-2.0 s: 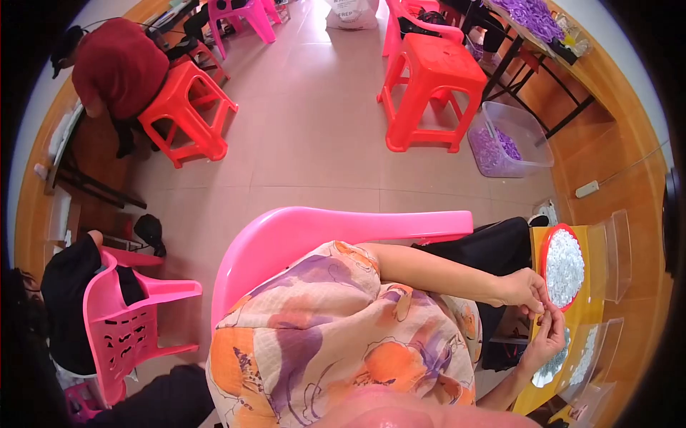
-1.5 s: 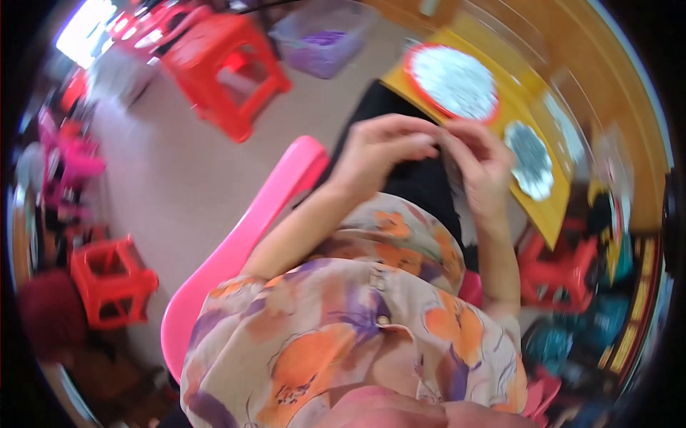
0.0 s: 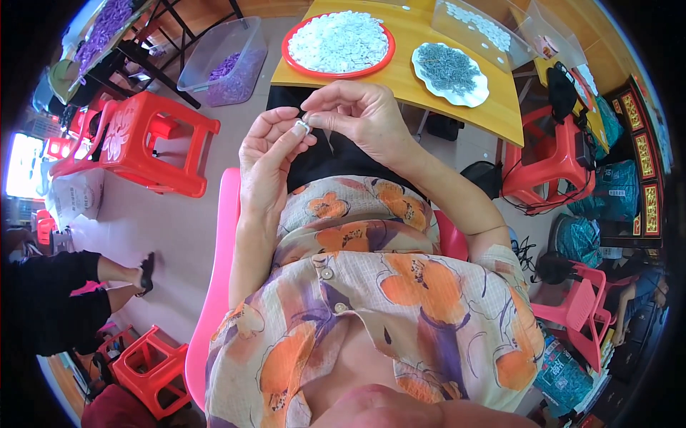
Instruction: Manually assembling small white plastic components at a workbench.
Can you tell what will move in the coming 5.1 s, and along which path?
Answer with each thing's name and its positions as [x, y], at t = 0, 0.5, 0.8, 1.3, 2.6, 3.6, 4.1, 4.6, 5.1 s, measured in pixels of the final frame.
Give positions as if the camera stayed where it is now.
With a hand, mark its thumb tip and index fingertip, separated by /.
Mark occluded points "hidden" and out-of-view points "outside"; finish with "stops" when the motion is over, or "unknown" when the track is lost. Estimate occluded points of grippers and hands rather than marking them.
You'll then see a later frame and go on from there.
small white plastic clip half with spring: [302, 127] [311, 127] [317, 130] [329, 128] hidden [261, 110] stops
left hand: [300, 126]/[298, 111] [312, 127]/[301, 111] [317, 132]/[298, 116] [327, 127]/[318, 115] [313, 90]/[312, 92] [259, 104]/[258, 105] stops
right hand: [316, 121]/[309, 106] [321, 119]/[318, 105] [328, 119]/[335, 114] [342, 120]/[337, 116] [365, 90]/[355, 87] [359, 160]/[369, 155] [360, 161]/[369, 155] unknown

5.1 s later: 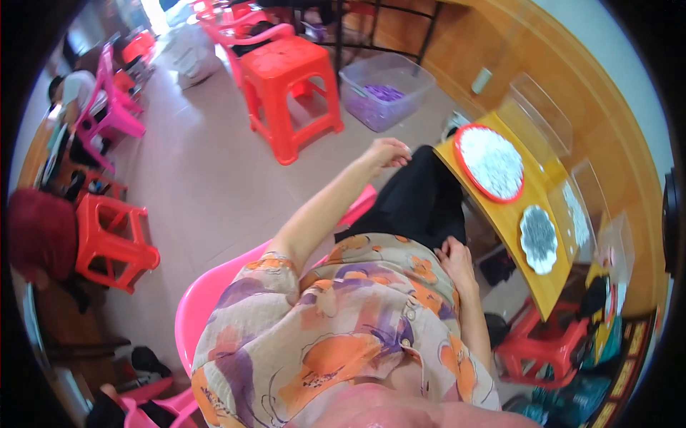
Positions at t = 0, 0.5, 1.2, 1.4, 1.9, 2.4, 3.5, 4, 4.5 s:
small white plastic clip half with spring: [408, 156] [397, 151] [405, 151] [406, 154] [407, 154] [407, 155] hidden [446, 153] [452, 184]
left hand: [410, 152]/[409, 150] [398, 145]/[400, 145] [406, 150]/[406, 149] [407, 150]/[407, 149] [408, 149]/[407, 149] [409, 150]/[408, 149] [403, 142]/[404, 141] [444, 148]/[445, 149] [449, 179]/[450, 181]
right hand: [440, 251]/[448, 252] [434, 248]/[441, 249] [439, 249]/[447, 249] [442, 250]/[448, 250] [442, 249]/[450, 250] [443, 248]/[451, 250] [449, 246]/[454, 247] [503, 169]/[504, 164] [493, 164]/[491, 159]

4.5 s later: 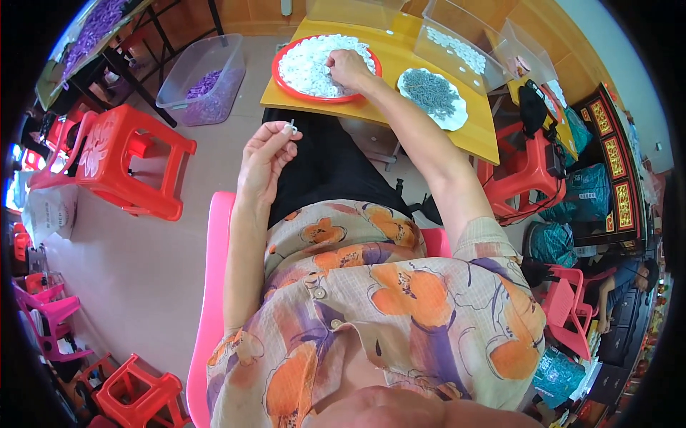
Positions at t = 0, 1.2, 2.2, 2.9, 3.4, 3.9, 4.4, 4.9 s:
small white plastic clip half with spring: [293, 129] [292, 140] [294, 145] [301, 142] [302, 141] [305, 147] stops
small white plastic clip half: hidden [306, 126] [307, 133] [306, 138] [305, 136] [308, 145] [302, 146] [304, 150]
left hand: [286, 128]/[289, 128] [294, 141]/[295, 135] [299, 145]/[296, 139] [304, 145]/[303, 139] [302, 143]/[301, 140] [309, 153]/[309, 128] [302, 150]/[304, 131] [305, 157]/[308, 138]
right hand: [336, 68]/[332, 65] [316, 122]/[303, 113] [315, 131]/[301, 123] [317, 136]/[306, 127] [317, 136]/[307, 121] [320, 138]/[320, 122] [313, 138]/[324, 133] [318, 146]/[321, 135]

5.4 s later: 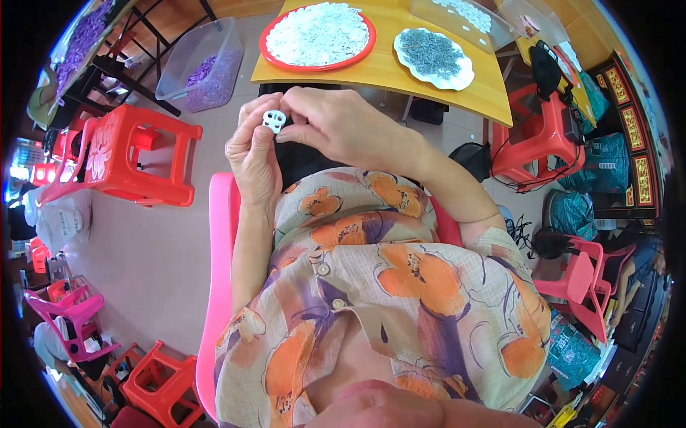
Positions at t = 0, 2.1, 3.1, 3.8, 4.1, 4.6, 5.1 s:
small white plastic clip half with spring: [273, 122] [274, 146] [280, 125] outside hidden hidden hidden
small white plastic clip half: [274, 120] [274, 144] [280, 122] outside hidden hidden hidden
left hand: [265, 127]/[277, 105] [255, 153]/[277, 120] [286, 125]/[296, 101] [265, 87]/[277, 76] [287, 90]/[298, 85] [309, 90]/[315, 89] [328, 73]/[330, 71]
right hand: [289, 139]/[296, 116] [294, 155]/[295, 140] [295, 116]/[300, 145] outside outside [411, 84]/[420, 56] [416, 63]/[427, 45]

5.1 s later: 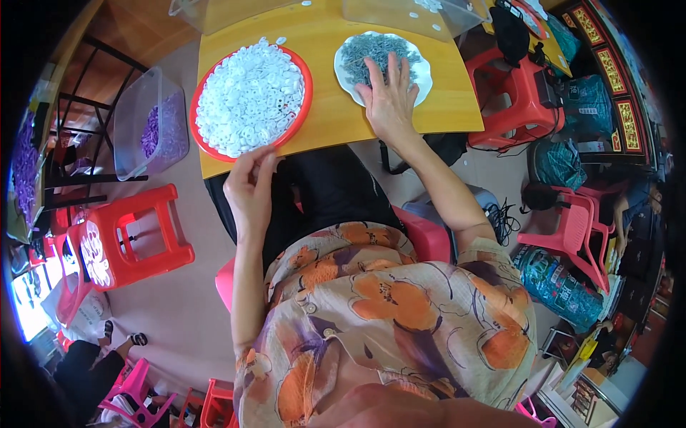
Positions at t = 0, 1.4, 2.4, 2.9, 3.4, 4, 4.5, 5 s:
small white plastic clip half: hidden hidden [300, 128] [279, 137] [275, 142] [280, 143] [264, 151] [252, 157]
small metal spring: hidden hidden hidden [282, 129] [276, 135] [270, 140] [265, 144] [250, 147]
left hand: [273, 156]/[275, 149] [269, 110]/[273, 103] [293, 128]/[295, 120] [275, 136]/[271, 116] [273, 141]/[264, 119] [279, 141]/[269, 119] [258, 150]/[255, 129] [245, 157]/[247, 136]
right hand: [364, 89]/[372, 62] [408, 82]/[409, 80] [346, 105]/[350, 104] [293, 129]/[299, 122] [286, 135]/[291, 126] [292, 138]/[294, 127] [275, 143]/[279, 135] [262, 149]/[266, 142]

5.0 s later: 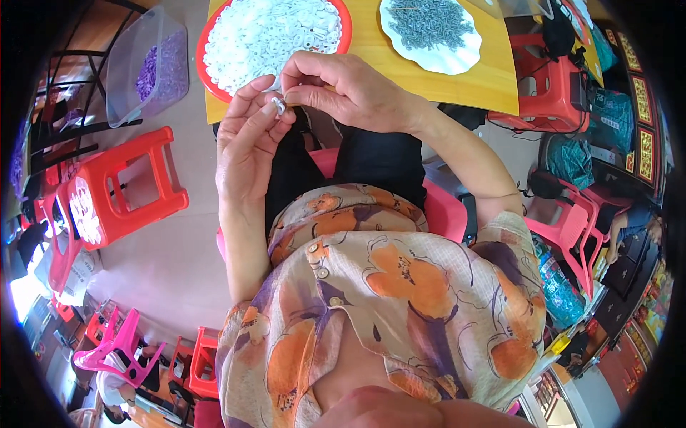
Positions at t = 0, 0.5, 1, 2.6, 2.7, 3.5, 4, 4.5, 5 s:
small white plastic clip half: [278, 105] [285, 109] [288, 100] [305, 103] [304, 105] [304, 107] [312, 109] [293, 105] [286, 82]
small metal spring: [279, 94] hidden hidden [307, 105] [307, 105] [308, 106] [316, 107] [295, 104] [287, 79]
small white plastic clip half: hidden hidden hidden hidden hidden hidden hidden [323, 26] [316, 42]
left hand: [269, 105]/[272, 80] [282, 109]/[273, 86] [291, 105]/[280, 82] [303, 108]/[306, 100] [304, 109]/[306, 100] [307, 112]/[306, 105] [313, 112]/[314, 109] [292, 108]/[296, 103] [285, 91]/[288, 84]

